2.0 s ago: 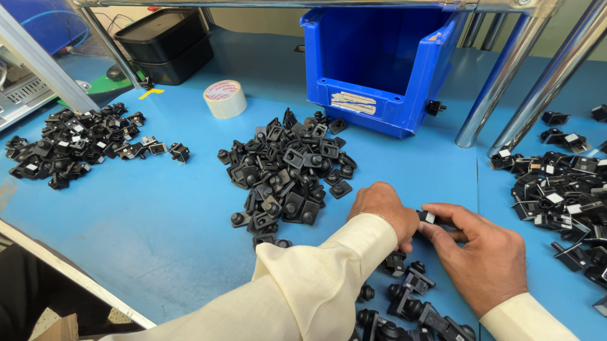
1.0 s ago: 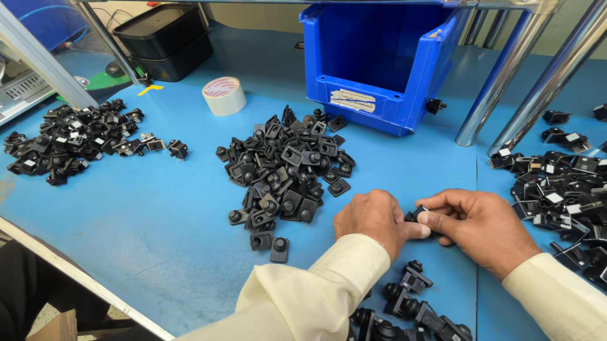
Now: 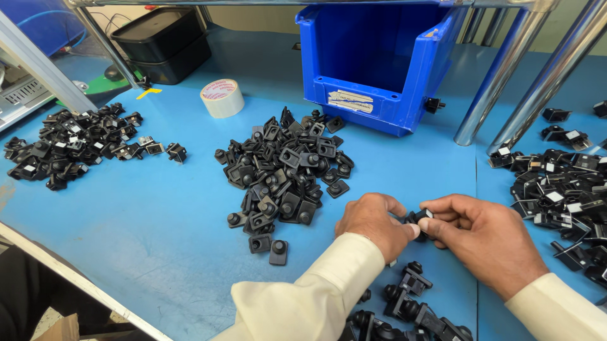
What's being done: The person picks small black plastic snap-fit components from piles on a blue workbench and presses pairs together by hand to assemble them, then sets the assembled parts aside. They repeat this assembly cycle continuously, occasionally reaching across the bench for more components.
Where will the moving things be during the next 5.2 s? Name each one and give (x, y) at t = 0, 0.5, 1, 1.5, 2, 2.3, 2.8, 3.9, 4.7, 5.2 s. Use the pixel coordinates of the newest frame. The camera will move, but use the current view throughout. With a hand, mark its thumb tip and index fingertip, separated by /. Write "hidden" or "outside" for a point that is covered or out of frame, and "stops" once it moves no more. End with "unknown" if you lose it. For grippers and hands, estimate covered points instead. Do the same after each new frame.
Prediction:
black plastic switch with white label: (423, 217) (435, 217) (430, 224) (429, 232) (431, 225) (435, 220) (448, 230) (458, 241) (469, 262) (493, 264)
black rectangular domed cap: (412, 219) (423, 218) (423, 226) (425, 225) (426, 225) (427, 219) (445, 230) (444, 228) (466, 262) (488, 264)
left hand: (416, 231)/(398, 216) (426, 236)/(419, 206) (438, 242)/(417, 252) (436, 249)/(431, 258) (432, 198)/(432, 210) (422, 209)/(432, 215) (444, 215)/(434, 219) (467, 235)/(453, 224) (472, 245)/(467, 242) (492, 242)/(499, 255)
right hand: (425, 220)/(424, 209) (441, 217)/(437, 211) (442, 222)/(436, 222) (439, 225)/(439, 224) (450, 224)/(451, 201) (464, 224)/(449, 234) (461, 231)/(450, 238) (478, 243)/(469, 249) (486, 271)/(480, 268) (495, 276)/(499, 298)

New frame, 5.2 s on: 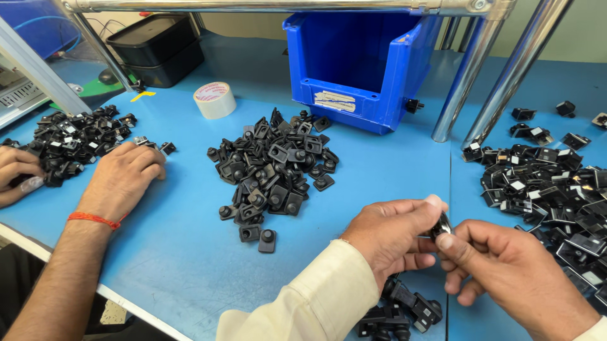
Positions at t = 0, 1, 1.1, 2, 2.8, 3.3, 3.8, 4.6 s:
black plastic switch with white label: (442, 226) (451, 247) (458, 245) (481, 253) (492, 246) (488, 253) (490, 236) (508, 241)
black rectangular domed cap: (438, 226) (448, 247) (455, 243) (480, 249) (483, 239) (474, 241) (488, 235) (504, 240)
left hand: (435, 202)/(444, 215) (444, 226)/(442, 229) (446, 224)/(445, 227) (474, 229)/(465, 235) (497, 224)/(482, 230) (492, 235)/(472, 232) (484, 211)/(475, 223) (514, 217)/(501, 222)
right hand: (447, 239)/(452, 259) (470, 253)/(476, 275) (480, 259)/(482, 278) (489, 268)/(494, 263) (508, 248)/(500, 251) (505, 258)/(497, 258) (508, 251)/(498, 266) (515, 256)/(508, 256)

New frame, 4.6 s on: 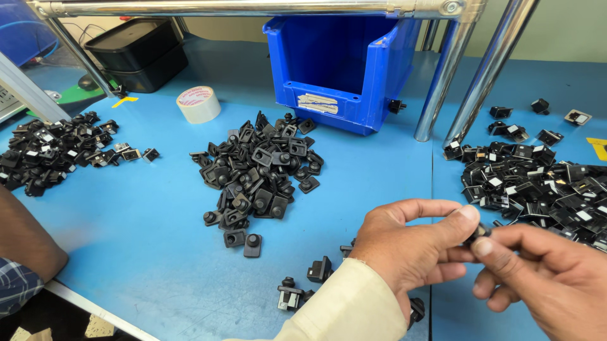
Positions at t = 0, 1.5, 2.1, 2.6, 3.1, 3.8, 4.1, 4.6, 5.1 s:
black plastic switch with white label: (477, 234) (478, 236) (487, 251) (484, 255) (493, 259) (491, 264) (460, 227) (485, 237) (485, 234)
black rectangular domed cap: (473, 233) (468, 230) (475, 237) (467, 239) (490, 257) (490, 261) (458, 227) (483, 235) (474, 230)
left hand: (475, 209)/(467, 214) (495, 239)/(484, 221) (495, 232)/(496, 228) (483, 238)/(484, 235) (483, 233)/(484, 240) (488, 233)/(485, 239) (447, 207)/(449, 221) (471, 217)/(468, 219) (495, 250)/(481, 216)
right hand: (487, 248)/(482, 248) (516, 237)/(502, 244) (506, 254)/(501, 265) (507, 255)/(503, 265) (519, 263)/(519, 266) (510, 277)/(520, 287) (508, 274)/(507, 273) (515, 246)/(497, 243) (530, 241)/(509, 244)

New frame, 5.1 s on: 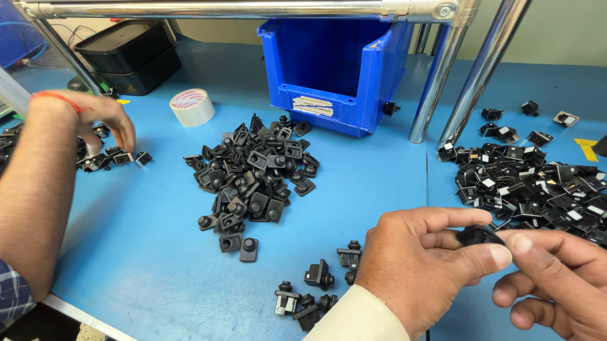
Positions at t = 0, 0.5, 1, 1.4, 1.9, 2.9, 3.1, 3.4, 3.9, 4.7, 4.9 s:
black plastic switch with white label: (487, 240) (482, 254) (490, 259) (474, 243) (482, 254) (435, 234) (423, 237) (311, 238) (291, 266) stops
black rectangular domed cap: (476, 236) (473, 249) (475, 244) (463, 234) (473, 242) (421, 229) (409, 232) (301, 236) (285, 258) stops
black rectangular domed cap: (249, 249) (249, 249) (249, 249) (249, 249) (249, 249) (249, 249) (249, 249) (249, 247) (249, 243) (299, 197) (339, 207)
black plastic switch with white label: (504, 232) (504, 232) (504, 232) (504, 232) (504, 232) (504, 232) (504, 232) (504, 232) (501, 233) (463, 267) (451, 277)
left hand: (502, 259)/(485, 224) (500, 266)/(477, 250) (500, 254)/(492, 243) (485, 249)/(473, 224) (468, 237)/(465, 224) (404, 248)/(388, 228) (384, 266)/(363, 236) (286, 257)/(268, 229) (214, 266)/(210, 244) (273, 222)/(278, 198) (320, 224)/(325, 208)
right hand: (529, 245)/(508, 247) (516, 258)/(507, 253) (523, 260)/(505, 238) (533, 266)/(522, 244) (505, 263)/(509, 245) (461, 250)/(450, 242) (442, 251)/(434, 240) (414, 291)/(416, 279) (489, 242)/(477, 214) (434, 280)/(433, 265) (441, 290)/(446, 261)

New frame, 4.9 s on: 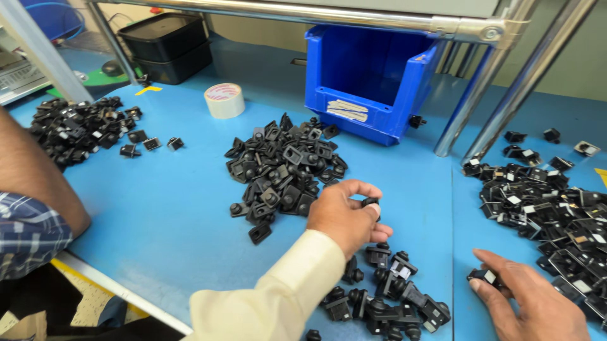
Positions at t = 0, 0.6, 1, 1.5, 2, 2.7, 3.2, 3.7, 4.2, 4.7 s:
black rectangular domed cap: (371, 206) (421, 220) (423, 234) (429, 240) hidden hidden hidden (415, 222) stops
black plastic switch with white label: (485, 278) (489, 278) (466, 232) (457, 217) (437, 217) (433, 216) (437, 217) (428, 212) stops
left hand: (375, 210)/(380, 196) (428, 211)/(432, 211) (425, 225)/(426, 217) (426, 225)/(421, 219) (430, 227)/(407, 222) (411, 218)/(401, 218) (425, 217)/(414, 217) (442, 230)/(410, 233) (434, 223)/(411, 230) (420, 217)/(412, 225)
right hand: (478, 287)/(482, 261) (480, 292)/(492, 270) (461, 242)/(472, 227) (454, 224)/(455, 213) (434, 226)/(442, 211) (427, 224)/(433, 207) (434, 225)/(431, 204) (432, 216)/(429, 204) (431, 209)/(423, 208) (429, 205)/(424, 206)

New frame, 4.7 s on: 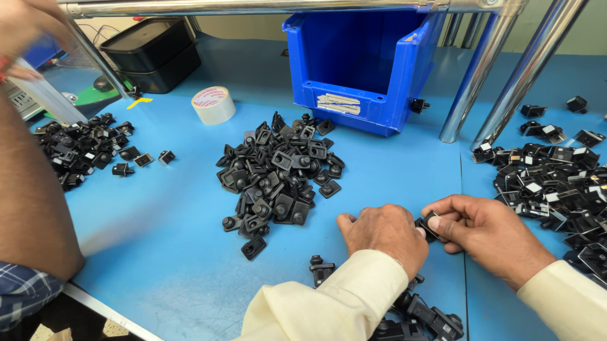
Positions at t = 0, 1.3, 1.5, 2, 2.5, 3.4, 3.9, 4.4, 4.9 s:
black rectangular domed cap: (422, 227) (435, 224) (437, 225) (440, 232) (452, 219) (461, 234) (454, 239) (446, 242) (438, 256)
black plastic switch with white label: (432, 223) (450, 220) (453, 224) (459, 231) (470, 225) (467, 234) (459, 240) (450, 242) (442, 257)
left hand: (418, 233)/(410, 243) (447, 243)/(425, 208) (444, 234)/(439, 214) (449, 245)/(449, 215) (449, 229)/(453, 212) (456, 240)/(454, 231) (474, 250)/(468, 243) (458, 247)/(452, 250) (452, 262)/(441, 257)
right hand: (430, 217)/(424, 216) (457, 227)/(455, 212) (460, 239)/(464, 207) (466, 237)/(472, 223) (474, 242)/(516, 179) (494, 231)/(479, 238) (486, 235)/(473, 244) (478, 243)/(459, 248) (481, 244)/(459, 258)

